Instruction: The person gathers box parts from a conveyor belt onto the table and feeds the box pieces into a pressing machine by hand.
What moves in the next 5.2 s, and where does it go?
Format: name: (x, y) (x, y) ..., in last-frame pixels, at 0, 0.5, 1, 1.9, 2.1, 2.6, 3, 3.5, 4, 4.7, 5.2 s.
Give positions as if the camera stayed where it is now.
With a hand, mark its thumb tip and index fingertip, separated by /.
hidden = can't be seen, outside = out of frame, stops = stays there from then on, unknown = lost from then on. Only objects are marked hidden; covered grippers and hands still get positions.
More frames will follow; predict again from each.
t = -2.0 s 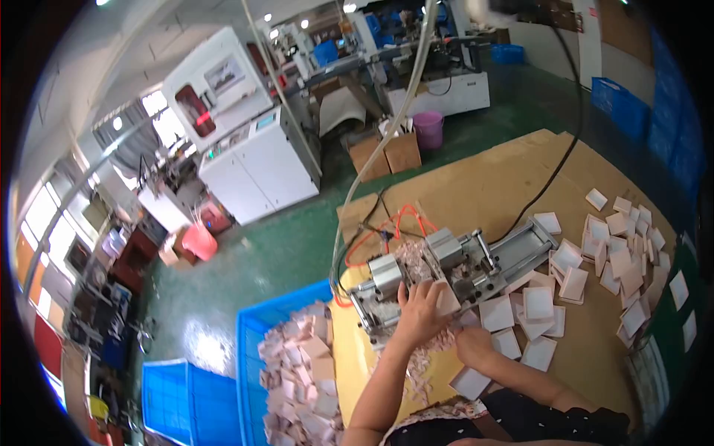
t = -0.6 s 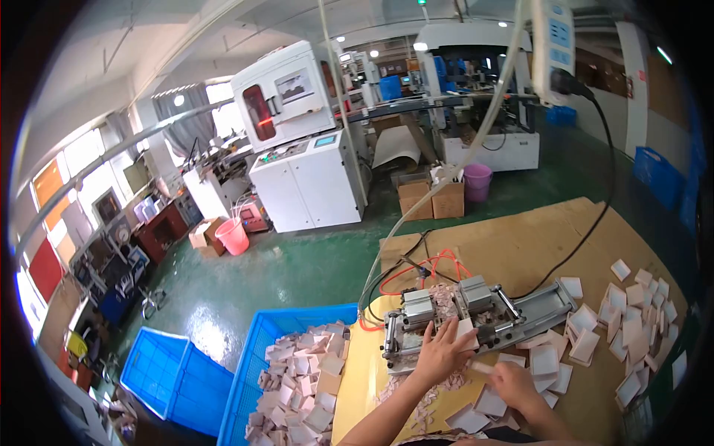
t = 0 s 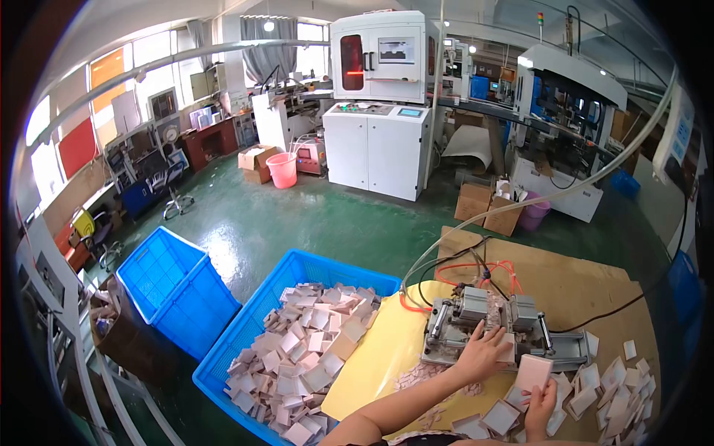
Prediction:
pink box piece: (532, 375) (551, 349) (502, 344) hidden hidden hidden hidden hidden hidden hidden hidden
pink box piece: (471, 428) (471, 428) (471, 428) (469, 430) (460, 435) (502, 412) stops
pink box piece: (501, 417) (501, 417) (501, 417) (490, 418) (477, 409) (507, 347) (503, 348) (419, 320) hidden hidden hidden
pink box piece: hidden hidden hidden (584, 396) (584, 396) (546, 370) (561, 371) (535, 331) (545, 319) hidden hidden
pink box piece: hidden hidden hidden hidden hidden (467, 396) (467, 396) (467, 396) (467, 396) (454, 393) (446, 405)
pink box piece: hidden hidden hidden hidden hidden (538, 395) (538, 395) (538, 395) (526, 398) (529, 389) (514, 339)
left hand: (503, 365)/(508, 344) (505, 364)/(516, 336) (489, 368)/(501, 342) (465, 428)/(477, 393) (457, 437)/(466, 401) (500, 355)/(517, 331) (502, 344)/(507, 323) (483, 348)/(483, 302) (489, 353)/(505, 326) (445, 392)/(445, 390) (445, 419)/(455, 397)
right hand: (536, 386)/(538, 380) (553, 363)/(568, 350) (502, 356)/(504, 344) (494, 440)/(503, 429) (481, 432)/(488, 424) (497, 410)/(506, 404) (545, 400)/(543, 395) (503, 356)/(503, 348) (512, 410)/(520, 398) (520, 411)/(522, 402) (502, 358)/(503, 345)

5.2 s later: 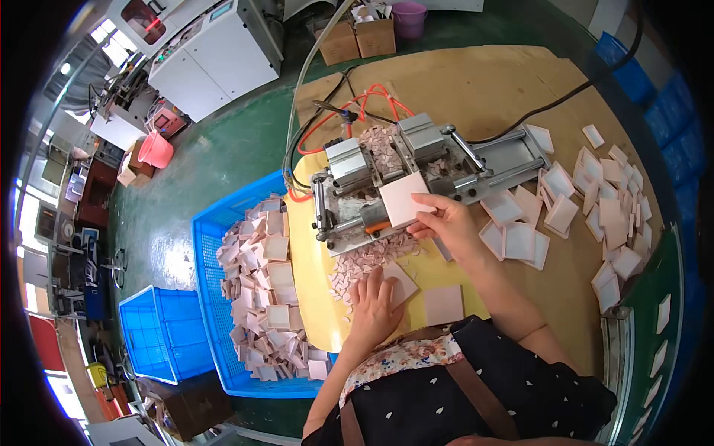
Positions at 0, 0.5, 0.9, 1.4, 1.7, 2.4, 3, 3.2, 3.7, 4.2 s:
pink box piece: (443, 304) (443, 304) (443, 304) (443, 304) (443, 304) (443, 304) (455, 304) (452, 306) (422, 200) (344, 201)
pink box piece: (396, 284) (407, 277) (411, 245) (417, 197) (417, 199) hidden hidden hidden hidden hidden
pink box piece: (406, 198) (402, 201) (285, 289) hidden hidden hidden hidden hidden hidden hidden
pink box piece: (443, 248) (443, 248) (443, 248) (447, 248) (488, 211) (420, 198) hidden hidden hidden hidden
pink box piece: (502, 207) (502, 207) (502, 207) (502, 207) (504, 206) (508, 205) (440, 245) (465, 235) (479, 218) (413, 202)
left hand: (401, 305)/(395, 278) (409, 299)/(402, 273) (411, 302)/(407, 280) (417, 225)/(408, 196) (418, 224)/(411, 193) (416, 226)/(413, 195) (436, 329)/(437, 298) (432, 328)/(436, 297) (410, 226)/(404, 198) (366, 222)/(326, 183)
right hand: (418, 215)/(412, 195) (421, 213)/(413, 202) (363, 284)/(345, 267) (458, 273)/(459, 265) (493, 234)/(502, 214) (479, 227)/(485, 197) (453, 261)/(458, 250) (475, 251)/(482, 238) (507, 230)/(505, 218) (439, 207)/(430, 199)

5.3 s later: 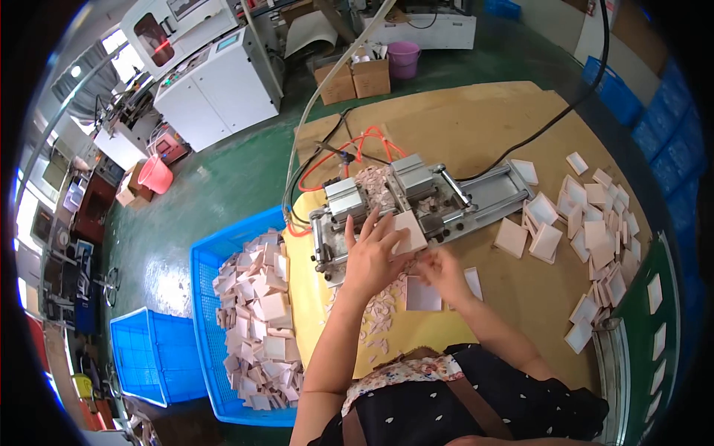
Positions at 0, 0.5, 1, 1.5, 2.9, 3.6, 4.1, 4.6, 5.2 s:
pink box piece: (406, 233) (288, 257) hidden hidden hidden hidden hidden hidden hidden
pink box piece: (423, 293) (399, 242) (405, 233) (407, 233) hidden hidden hidden hidden hidden
pink box piece: (473, 283) (473, 283) (462, 286) (471, 246) (274, 286) hidden hidden hidden hidden
pink box piece: (524, 172) (524, 172) (524, 172) (524, 172) (524, 172) (524, 172) (524, 172) (524, 172) (538, 178)
left hand: (407, 256)/(405, 232) (377, 262)/(340, 215) (405, 256)/(396, 232) (407, 257)/(402, 230) (307, 275)/(278, 267) (291, 266)/(284, 257) (279, 338)/(274, 326) (423, 257)/(421, 239) (554, 207)/(546, 192)
right hand: (416, 266)/(419, 264) (416, 256)/(410, 254) (456, 314)/(457, 308) (474, 267)/(482, 256) (449, 282)/(447, 278) (459, 291)/(458, 290) (480, 282)/(479, 278) (573, 344)/(580, 339) (567, 364)/(572, 357)

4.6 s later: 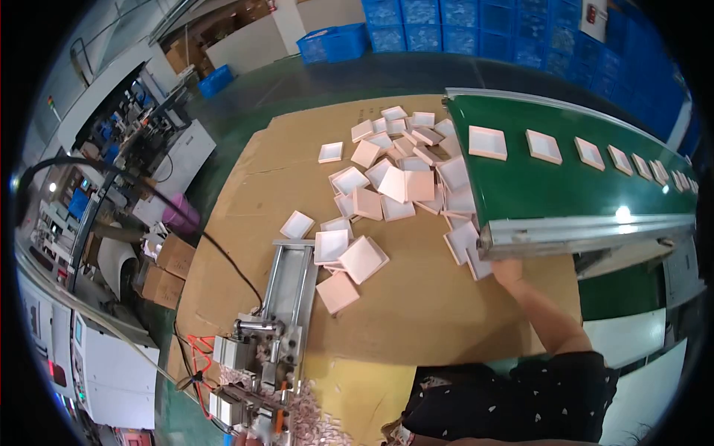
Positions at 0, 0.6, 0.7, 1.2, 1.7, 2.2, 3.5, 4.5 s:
pink box piece: (297, 225) (310, 216) (330, 214) (344, 307) hidden hidden hidden hidden
pink box piece: (338, 292) (338, 292) (338, 292) (321, 348) hidden hidden hidden hidden
left hand: (273, 421)/(259, 413) (342, 219)/(328, 214) (358, 224)/(343, 215) (359, 337)/(345, 324) (322, 402)/(305, 388) (322, 402)/(301, 394) (329, 400)/(311, 396) (330, 392)/(318, 391)
right hand: (496, 250)/(496, 240) (515, 258)/(511, 250) (508, 256)/(503, 249) (412, 264)/(404, 259) (350, 331)/(342, 339) (321, 164)/(322, 150) (348, 133)/(358, 115) (355, 195)/(350, 199)

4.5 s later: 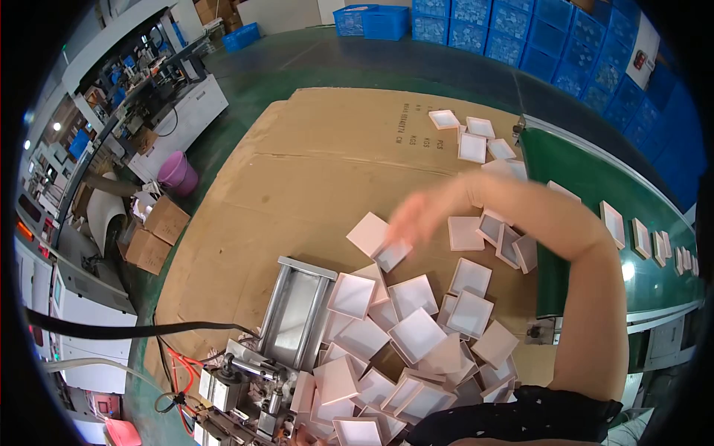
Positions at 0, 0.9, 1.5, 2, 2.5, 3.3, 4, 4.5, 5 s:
pink box piece: (444, 118) (443, 123) (390, 191) (334, 313) (463, 399) (365, 381) (272, 416) (264, 439) outside
pink box piece: hidden hidden (356, 428) outside outside outside (264, 439) hidden hidden
left hand: (325, 431)/(311, 426) (326, 401)/(312, 400) (331, 441)/(308, 431) outside outside outside outside outside outside
right hand: (407, 243)/(392, 236) (457, 140)/(455, 126) (408, 197)/(406, 195) (346, 341)/(322, 332) (456, 411)/(456, 406) (375, 408)/(364, 396) (288, 439)/(273, 414) outside/(281, 441) outside

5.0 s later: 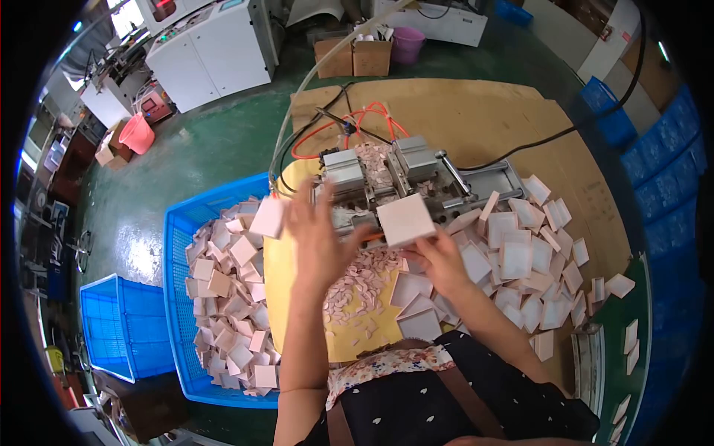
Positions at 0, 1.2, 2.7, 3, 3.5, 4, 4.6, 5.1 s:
pink box piece: hidden hidden (427, 251) (479, 235) (435, 219) (407, 213) hidden hidden
pink box piece: hidden hidden (403, 278) (411, 217) (390, 209) hidden hidden hidden
pink box piece: hidden hidden hidden (426, 257) (426, 257) (419, 258) (393, 215) (414, 211)
pink box piece: (463, 221) (463, 221) (463, 221) (463, 221) (463, 221) (463, 221) (463, 221) (453, 236)
left hand: (366, 228)/(340, 184) (399, 237)/(393, 210) (420, 293)/(396, 250) (408, 240)/(404, 207) (387, 232)/(379, 194) (401, 237)/(401, 213) (384, 244)/(368, 209) (405, 234)/(405, 207)
right hand: (419, 240)/(413, 231) (415, 269)/(413, 258) (437, 274)/(431, 253) (481, 254)/(480, 241) (442, 240)/(431, 229) (414, 259)/(422, 248) (406, 234)/(400, 210) (466, 238)/(466, 228)

